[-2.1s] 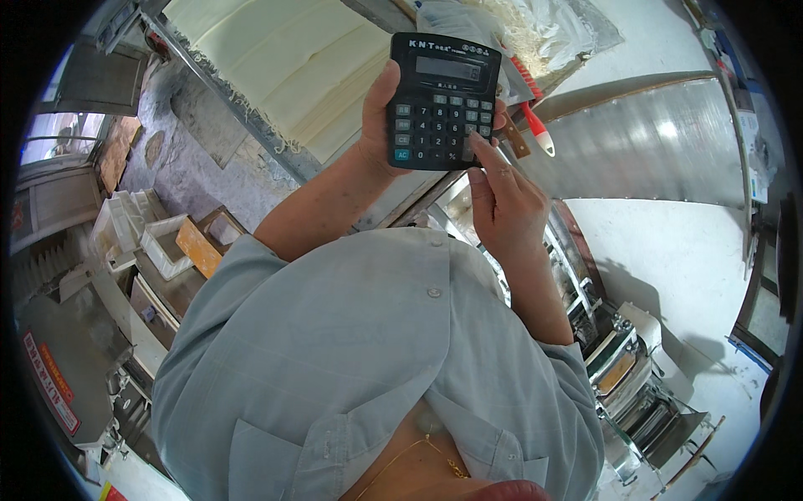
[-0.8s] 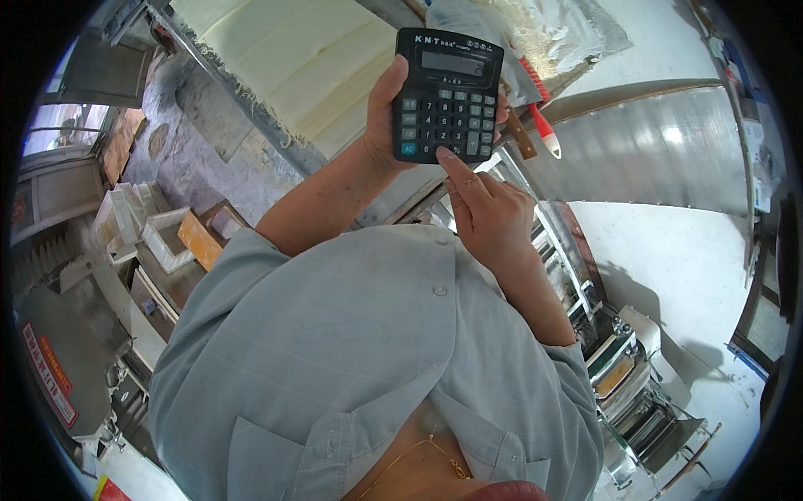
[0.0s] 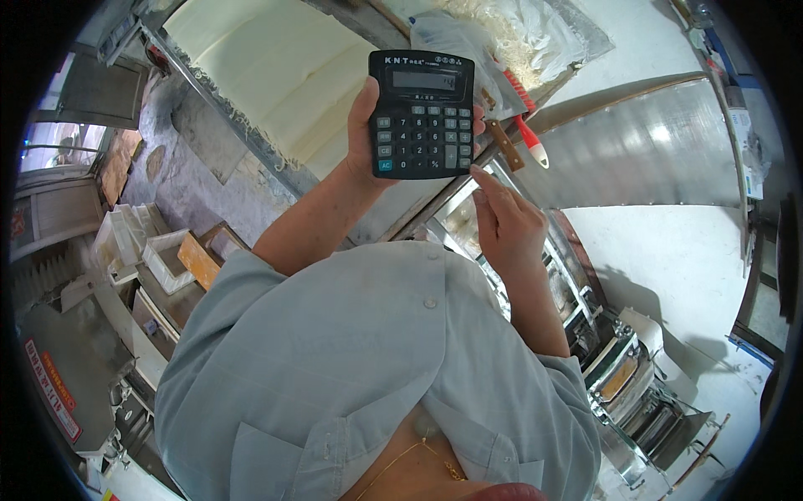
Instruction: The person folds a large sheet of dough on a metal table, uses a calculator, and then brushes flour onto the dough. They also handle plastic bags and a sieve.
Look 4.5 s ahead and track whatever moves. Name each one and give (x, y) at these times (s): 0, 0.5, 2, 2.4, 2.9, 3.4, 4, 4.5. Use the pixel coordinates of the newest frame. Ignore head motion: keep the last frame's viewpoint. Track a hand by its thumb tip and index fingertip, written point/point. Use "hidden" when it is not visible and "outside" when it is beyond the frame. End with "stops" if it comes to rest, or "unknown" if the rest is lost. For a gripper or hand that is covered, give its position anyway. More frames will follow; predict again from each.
black calculator: (422, 115) (421, 118) (440, 145) (435, 154) (449, 163) (530, 179) (557, 178) (519, 153)
translucent plastic bag: (454, 40) (454, 40) (454, 40) (454, 40) (454, 40) (454, 40) (452, 51) (475, 79)
left hand: (367, 76)/(465, 83) (362, 79)/(467, 83) (380, 97)/(491, 113) (373, 112)/(485, 118) (405, 109)/(481, 123) (478, 107)/(479, 98) (468, 89)/(462, 84) (440, 81)/(449, 80)
right hand: (476, 196)/(476, 171) (481, 201)/(480, 191) (475, 220)/(473, 207) (472, 225)/(465, 199) (469, 221)/(464, 187) (541, 224)/(537, 202) (567, 223)/(560, 199) (543, 199)/(532, 172)

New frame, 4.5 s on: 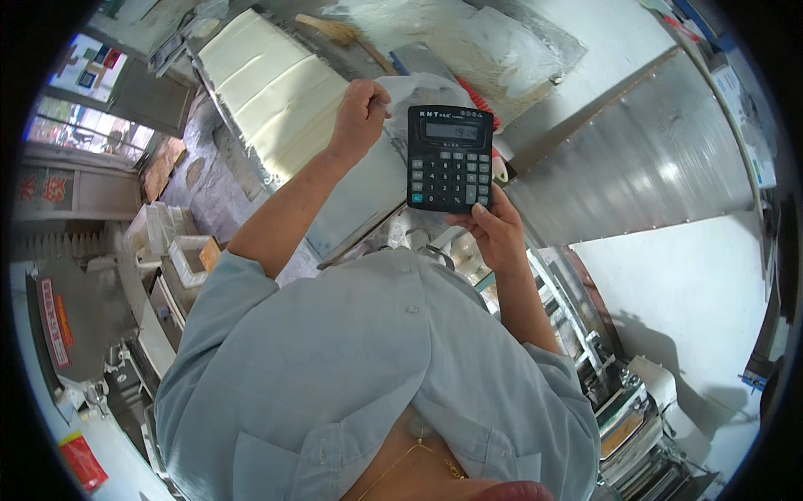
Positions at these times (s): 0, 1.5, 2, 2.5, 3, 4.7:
black calculator: (449, 159) (426, 181) (395, 129) (404, 116) (347, 174) hidden
translucent plastic bag: (420, 98) (449, 146) (405, 120) (392, 130) (359, 181) hidden
left hand: (377, 101)/(384, 99) (364, 180)/(392, 186) (359, 240)/(376, 232) (323, 211)/(338, 207) (319, 158)/(338, 151) (429, 475)/(507, 417)
right hand: (477, 204)/(469, 179) (449, 205)/(440, 191) (457, 164)/(456, 137) (452, 161)/(443, 137) (441, 170)/(436, 165) unknown

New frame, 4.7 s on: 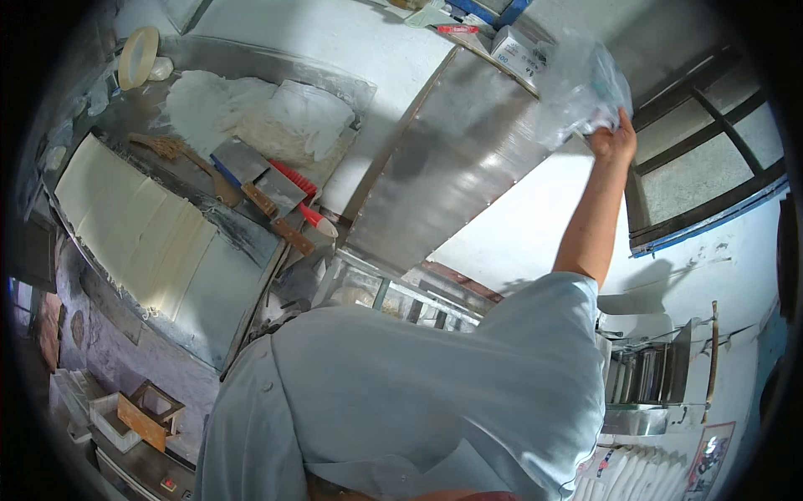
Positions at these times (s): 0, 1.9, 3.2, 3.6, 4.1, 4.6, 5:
large dough sheet: (132, 228) (132, 228) (132, 228) (130, 211) (137, 220) (143, 223) (137, 218)

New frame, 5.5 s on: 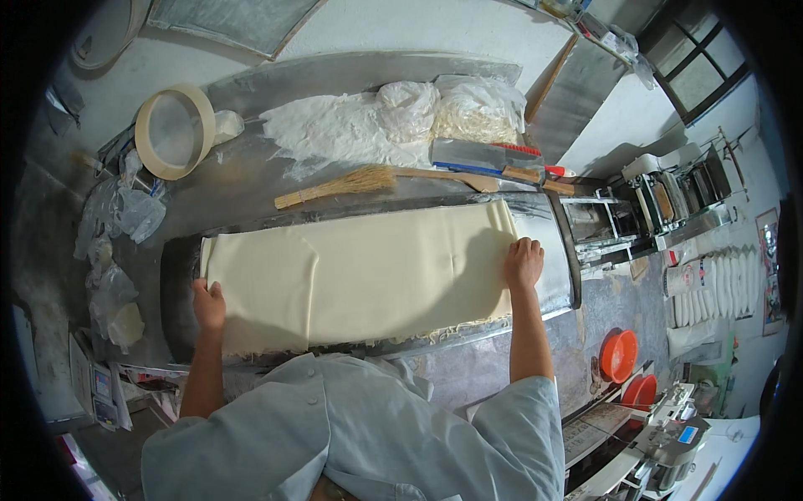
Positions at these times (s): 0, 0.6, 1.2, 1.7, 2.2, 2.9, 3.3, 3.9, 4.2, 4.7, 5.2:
large dough sheet: (361, 276) (364, 275) (370, 278) (358, 273) (355, 280) (334, 284) (338, 285) (334, 280) (328, 279) (348, 276) (364, 285)
left hand: (217, 284)/(205, 277) (409, 303)/(419, 269) (267, 285)/(249, 260) (218, 272)/(205, 263) (225, 244)/(221, 238) (240, 354)/(245, 358) (240, 347)/(244, 353) (240, 340)/(250, 346) (242, 336)/(251, 345) (246, 287)/(223, 263) (223, 268)/(209, 244)
right hand: (512, 245)/(520, 244) (521, 237)/(529, 240) (532, 255)/(533, 259) (536, 249)/(539, 258) (537, 250)/(543, 254) (240, 238)/(232, 226) (241, 234)/(245, 229) (245, 242)/(249, 237) (237, 237)/(236, 233) (264, 255)/(252, 231) (501, 248)/(516, 233)

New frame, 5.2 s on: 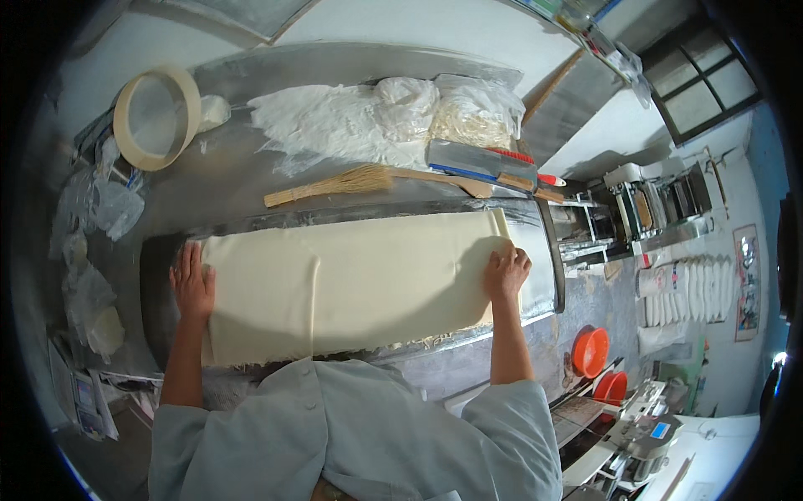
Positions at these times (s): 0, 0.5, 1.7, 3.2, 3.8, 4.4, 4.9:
straw hand broom: (333, 185) (333, 185) (330, 185) (438, 150) (460, 94) stops
red brush with white handle tip: (521, 162) (521, 162) (521, 162) (521, 162) (521, 162) (496, 86) (206, 327)
left hand: (210, 271)/(195, 246) (208, 277)/(202, 282) (184, 355)/(162, 359) (174, 368)/(173, 378) (196, 385)/(205, 382) (195, 375)/(223, 371) (191, 397)/(210, 378)
right hand: (496, 255)/(510, 242) (511, 244)/(517, 240) (332, 173)/(339, 177) (456, 160)/(446, 143) (543, 193)/(542, 187) (526, 110)/(525, 85) (169, 329)/(171, 318)

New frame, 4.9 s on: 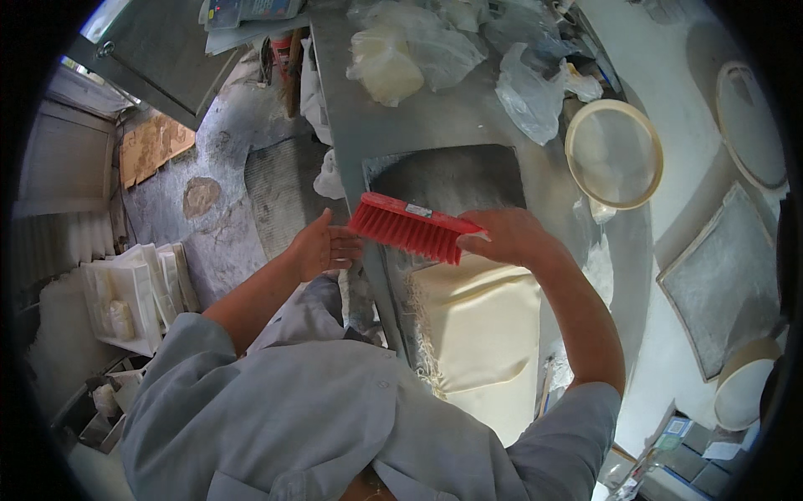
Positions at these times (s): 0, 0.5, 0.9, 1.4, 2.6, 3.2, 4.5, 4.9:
red brush with white handle tip: (420, 229) (426, 261) (438, 232) (464, 213) (556, 431) (419, 463) (516, 452) (496, 452)
left hand: (326, 209)/(357, 234) (326, 221)/(348, 238) (328, 209)/(348, 220) (348, 200)/(362, 219) (380, 291)/(379, 293) (395, 356)/(394, 346) (382, 379)/(379, 377) (359, 328)/(364, 329)
right hand: (465, 240)/(466, 227) (454, 249)/(459, 240) (485, 227)/(486, 224) (508, 217)/(513, 221) (542, 455)/(539, 456) (429, 493)/(439, 488) (504, 478)/(510, 473) (498, 467)/(500, 466)

